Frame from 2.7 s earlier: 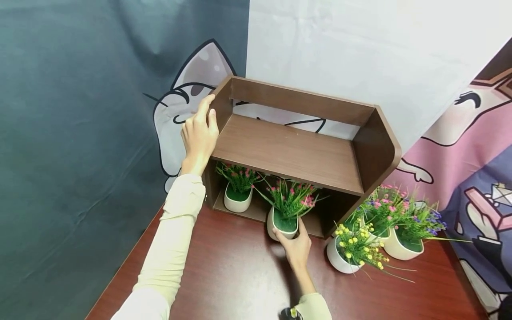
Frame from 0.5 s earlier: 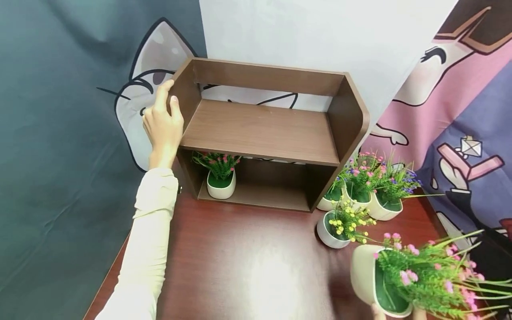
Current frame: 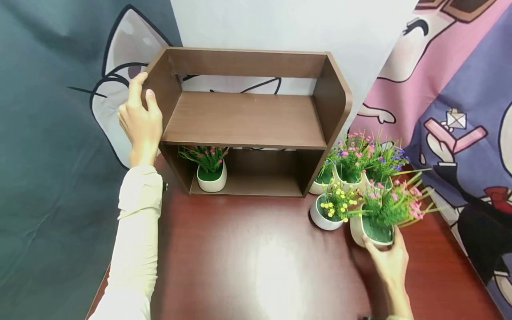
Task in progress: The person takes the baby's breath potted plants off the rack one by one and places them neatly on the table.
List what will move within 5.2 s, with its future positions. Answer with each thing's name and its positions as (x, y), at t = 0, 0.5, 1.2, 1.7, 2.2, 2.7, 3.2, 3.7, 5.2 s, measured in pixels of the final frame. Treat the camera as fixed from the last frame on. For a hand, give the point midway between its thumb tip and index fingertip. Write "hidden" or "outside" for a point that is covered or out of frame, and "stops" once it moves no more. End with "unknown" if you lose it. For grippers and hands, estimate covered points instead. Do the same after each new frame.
pink-flowered plant in cream pot: (381, 220) (369, 207) (363, 204) stops
right hand: (383, 231) (369, 216) (361, 229) (324, 227) (323, 233) (305, 240) (248, 217) (223, 192) (214, 180)

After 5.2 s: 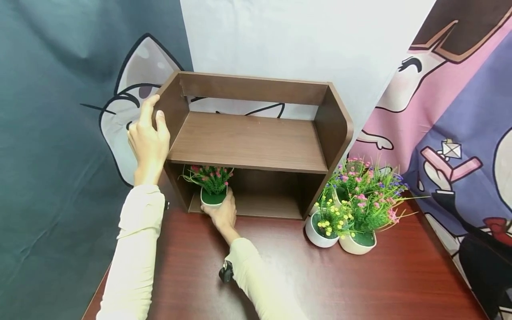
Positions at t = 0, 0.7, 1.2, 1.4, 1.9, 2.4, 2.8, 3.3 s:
pink-flowered plant in cream pot: (213, 189) (231, 214) (258, 238) (272, 250) (324, 292) (400, 289) (406, 248) hidden
right hand: (215, 197) (232, 223) (256, 246) (270, 258) (324, 305) (397, 303) (405, 259) unknown

